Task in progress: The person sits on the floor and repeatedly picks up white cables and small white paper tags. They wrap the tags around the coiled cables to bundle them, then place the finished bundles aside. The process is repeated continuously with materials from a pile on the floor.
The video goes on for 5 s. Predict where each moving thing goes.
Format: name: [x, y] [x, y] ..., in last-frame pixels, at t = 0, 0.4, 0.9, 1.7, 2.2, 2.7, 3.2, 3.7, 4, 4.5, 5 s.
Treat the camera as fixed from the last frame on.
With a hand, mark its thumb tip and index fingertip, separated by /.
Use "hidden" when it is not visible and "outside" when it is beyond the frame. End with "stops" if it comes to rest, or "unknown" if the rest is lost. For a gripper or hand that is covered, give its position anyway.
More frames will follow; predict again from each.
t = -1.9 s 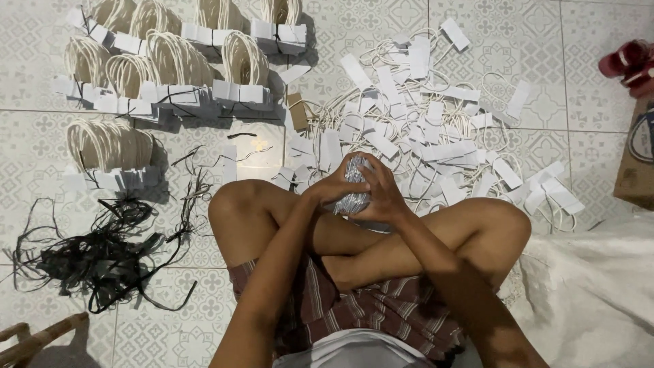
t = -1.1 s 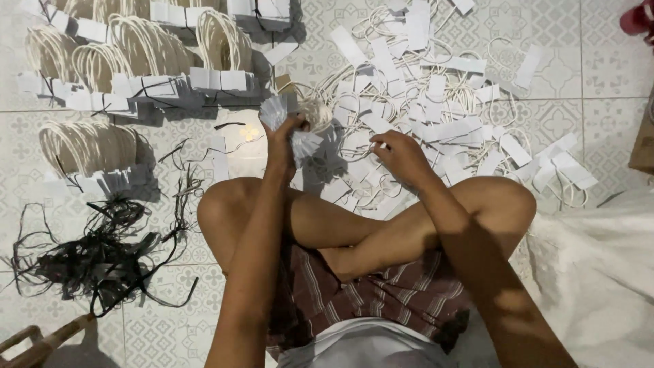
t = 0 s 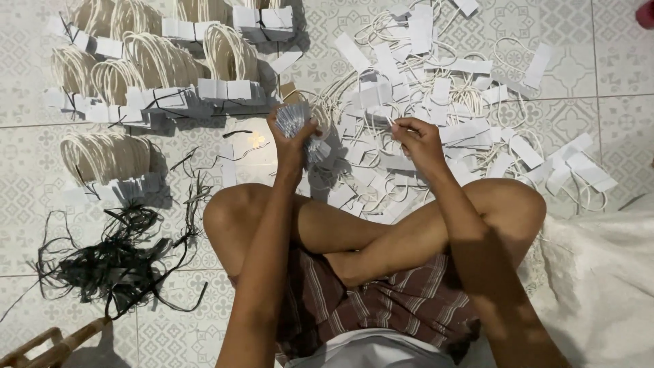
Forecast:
stack of white cord loops with paper tags: [301, 129] [308, 136] [326, 152] [323, 150] [312, 131] [337, 151] [341, 150] [338, 146] [334, 140] [333, 145] [337, 150]
white cord loop with paper tag: [375, 102] [360, 141] [353, 162] [331, 151] hidden hidden hidden hidden hidden hidden hidden
white cord loop with folded paper tag: [396, 157] [409, 177] [393, 180] [388, 177] [402, 158] [369, 147] [357, 151] [358, 148] [350, 157] [343, 164] [358, 148]
left hand: [316, 119]/[285, 106] [320, 125]/[296, 109] [347, 154]/[332, 121] [324, 149]/[323, 129] [312, 136]/[309, 118] [356, 156]/[338, 118] [359, 157]/[330, 114] [359, 151]/[325, 109] [356, 138]/[324, 105] [350, 143]/[329, 117] [347, 141]/[331, 115]
right hand: [395, 128]/[393, 125] [384, 144]/[380, 144] [378, 147]/[375, 145] [377, 147]/[374, 144] [408, 124]/[407, 118] [382, 138]/[393, 117] [367, 155]/[377, 141] [364, 147]/[360, 137] [352, 168]/[354, 144] [352, 170]/[354, 161] [364, 155]/[365, 149]

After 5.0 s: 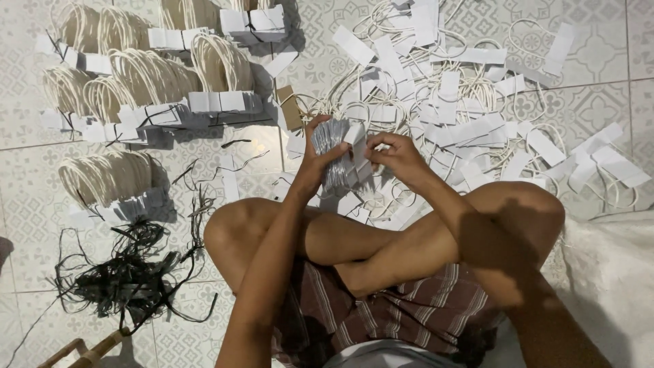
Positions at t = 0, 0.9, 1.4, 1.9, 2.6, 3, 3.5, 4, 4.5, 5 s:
stack of white cord loops with paper tags: [335, 153] [345, 154] [350, 158] [342, 157] [344, 158] [272, 125] [293, 130] [295, 140] [304, 149] [343, 182]
white cord loop with paper tag: hidden hidden hidden hidden hidden hidden [362, 166] [369, 168] [391, 149] [359, 186]
left hand: [345, 144]/[327, 116] [368, 162]/[339, 122] [371, 176]/[350, 129] [357, 162]/[336, 122] [364, 166]/[342, 122] [259, 129]/[265, 120] [292, 130]/[268, 111] [298, 136]/[267, 114] [305, 148]/[277, 121] [354, 181]/[335, 137]
right hand: [366, 155]/[366, 148] [362, 153]/[367, 126] [371, 153]/[372, 133] [351, 198]/[354, 120] [347, 204]/[354, 132] [369, 151]/[370, 110] [373, 158]/[365, 144] [373, 160]/[373, 155] [414, 144]/[414, 140] [383, 169]/[382, 165]

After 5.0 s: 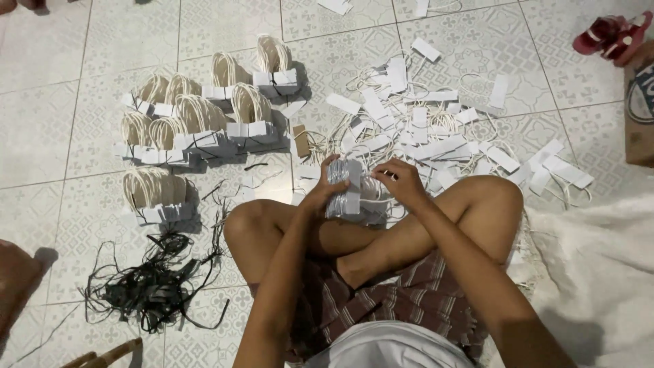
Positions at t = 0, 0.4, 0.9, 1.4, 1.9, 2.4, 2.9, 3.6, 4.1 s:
stack of white cord loops with paper tags: [345, 187] [338, 174] [346, 173] [342, 171] [289, 158] [293, 160] [293, 159] [298, 159] [300, 159]
white cord loop with paper tag: hidden hidden hidden hidden [352, 190] [352, 190] [353, 183] [298, 168] hidden
left hand: [354, 180]/[339, 156] [346, 170]/[327, 148] [362, 177]/[348, 147] [359, 173]/[345, 146] [283, 154]/[271, 159] [290, 152]/[271, 154] [290, 151]/[271, 153] [288, 160]/[295, 153] [288, 162]/[298, 155]
right hand: [376, 174]/[374, 171] [355, 182]/[360, 148] [348, 207]/[348, 153] [342, 210]/[345, 149] [359, 179]/[355, 171] [361, 184]/[360, 179] [362, 178]/[362, 170] [361, 170]/[363, 158] [360, 170]/[362, 166]

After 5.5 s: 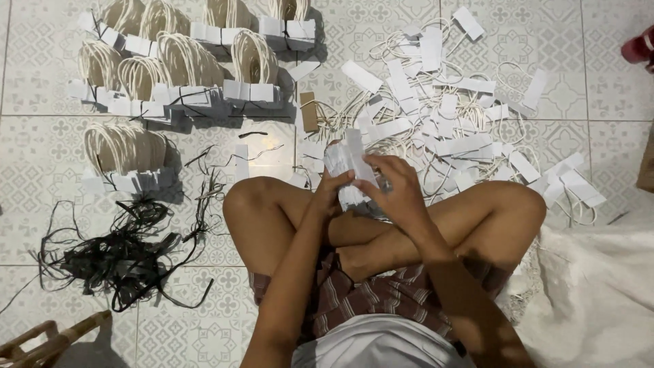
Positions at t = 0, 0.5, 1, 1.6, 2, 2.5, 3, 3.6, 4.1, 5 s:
stack of white cord loops with paper tags: [347, 172] [346, 168] [350, 168] [353, 168] [349, 169] [353, 173] [356, 174] [324, 142] [318, 147] [324, 151]
left hand: [352, 168]/[342, 145] [357, 168]/[334, 135] [359, 172]/[340, 136] [361, 172]/[343, 136] [364, 170]/[347, 137] [365, 173]/[347, 136] [371, 175]/[355, 145] [320, 147]/[314, 126] [312, 147]/[298, 137] [323, 151]/[306, 142]
right hand: [356, 181]/[363, 157] [353, 189]/[358, 160] [355, 183]/[369, 156] [353, 179]/[367, 150] [352, 193]/[363, 145] [351, 209]/[346, 143] [352, 207]/[348, 143] [387, 157]/[402, 111] [403, 176]/[397, 162] [429, 122]/[424, 121]

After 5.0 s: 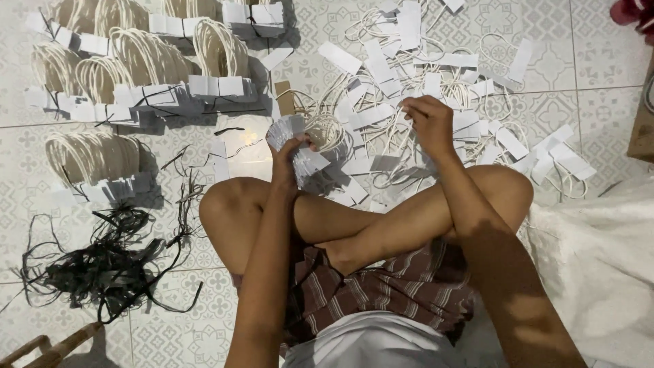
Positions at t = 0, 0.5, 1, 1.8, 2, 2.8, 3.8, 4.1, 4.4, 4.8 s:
stack of white cord loops with paper tags: [302, 141] [303, 143] [300, 143] [296, 145] [296, 142] [331, 156] [335, 160] [331, 166] [331, 165] [331, 170]
small bunch of tagged white cord loops: hidden hidden [397, 157] [372, 121] [373, 125] [353, 169] [346, 174] [347, 175] [335, 172] [347, 163]
left hand: [301, 141]/[284, 133] [301, 140]/[289, 131] [298, 140]/[286, 130] [298, 137]/[282, 127] [298, 137]/[279, 124] [313, 154]/[322, 149] [314, 160]/[323, 160] [319, 159]/[326, 161] [327, 172]/[330, 162] [336, 170]/[332, 146]
right hand: [407, 106]/[401, 105] [392, 133]/[387, 127] [393, 136]/[392, 134] [397, 110]/[392, 101] [400, 110]/[397, 98] [365, 126]/[366, 94] [330, 201]/[324, 177] [328, 196]/[328, 165] [316, 190]/[325, 153] [329, 173]/[341, 148]

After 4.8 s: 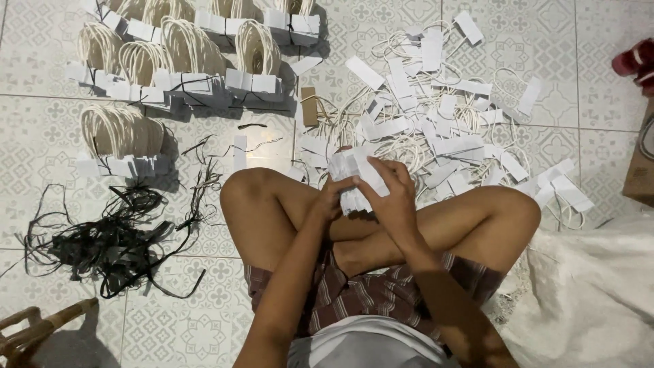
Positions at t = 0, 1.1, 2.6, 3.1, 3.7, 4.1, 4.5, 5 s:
stack of white cord loops with paper tags: [355, 179] [391, 242] [413, 308] [400, 298] [370, 244] [363, 232] [338, 182] [332, 177]
left hand: [360, 179]/[356, 157] [412, 266]/[393, 192] [429, 367]/[411, 242] [417, 338]/[399, 227] [375, 265]/[359, 203] [386, 235]/[363, 198] [331, 178]/[334, 176] [317, 174]/[326, 172]
right hand: [355, 181]/[369, 158] [370, 290]/[410, 244] [389, 355]/[447, 321] [380, 340]/[417, 310] [371, 311]/[393, 252] [372, 276]/[378, 240] [420, 169]/[413, 161] [402, 176]/[409, 163]

